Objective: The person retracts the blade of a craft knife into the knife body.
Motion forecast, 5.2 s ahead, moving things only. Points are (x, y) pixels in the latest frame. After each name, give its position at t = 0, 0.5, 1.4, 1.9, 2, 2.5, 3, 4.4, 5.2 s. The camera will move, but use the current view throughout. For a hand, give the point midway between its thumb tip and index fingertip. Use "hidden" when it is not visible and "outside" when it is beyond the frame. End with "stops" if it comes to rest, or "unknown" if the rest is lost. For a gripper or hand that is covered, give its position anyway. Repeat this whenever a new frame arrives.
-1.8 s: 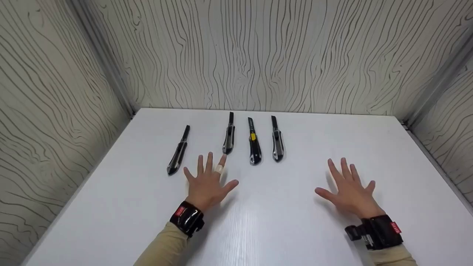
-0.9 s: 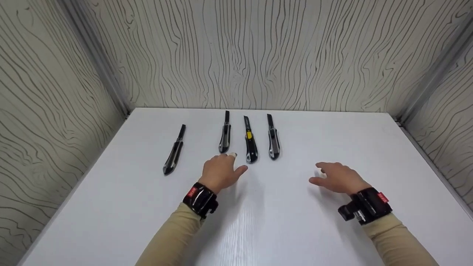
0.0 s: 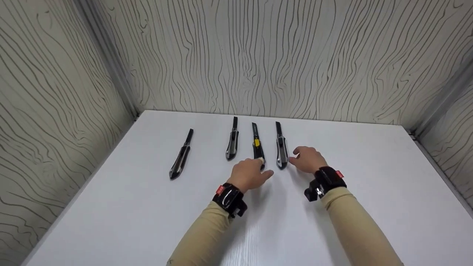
silver and black craft knife: (282, 150) (282, 150) (282, 154) (289, 163) (290, 164) (288, 170) (292, 176) stops
left hand: (273, 175) (281, 177) (282, 177) (293, 192) (294, 193) (295, 198) (297, 203) (296, 205) (299, 201)
right hand: (297, 162) (286, 159) (289, 165) (294, 176) (295, 178) (294, 178) (295, 170) stops

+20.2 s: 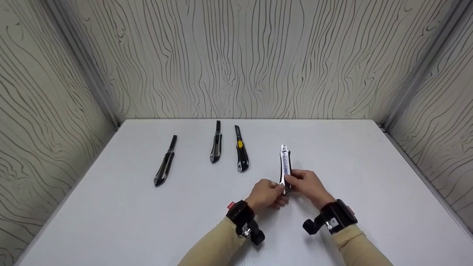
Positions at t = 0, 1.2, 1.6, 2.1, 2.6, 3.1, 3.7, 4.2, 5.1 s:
silver and black craft knife: (285, 169) (313, 173) stops
left hand: (291, 197) (318, 200) (312, 197) (305, 196) (286, 188) (251, 169) stops
right hand: (290, 181) (319, 181) (321, 181) (323, 182) (318, 174) (281, 175) (267, 176) (266, 178) (268, 180)

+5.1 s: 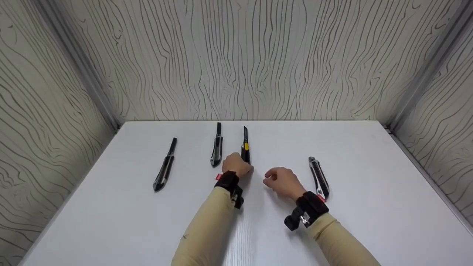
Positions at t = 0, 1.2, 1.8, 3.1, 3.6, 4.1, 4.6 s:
black craft knife with yellow slider: (246, 153) (261, 152) (281, 171) (278, 177) stops
left hand: (253, 172) (264, 167) (284, 188) (285, 198) stops
right hand: (270, 185) (278, 175) (285, 169) (279, 169) stops

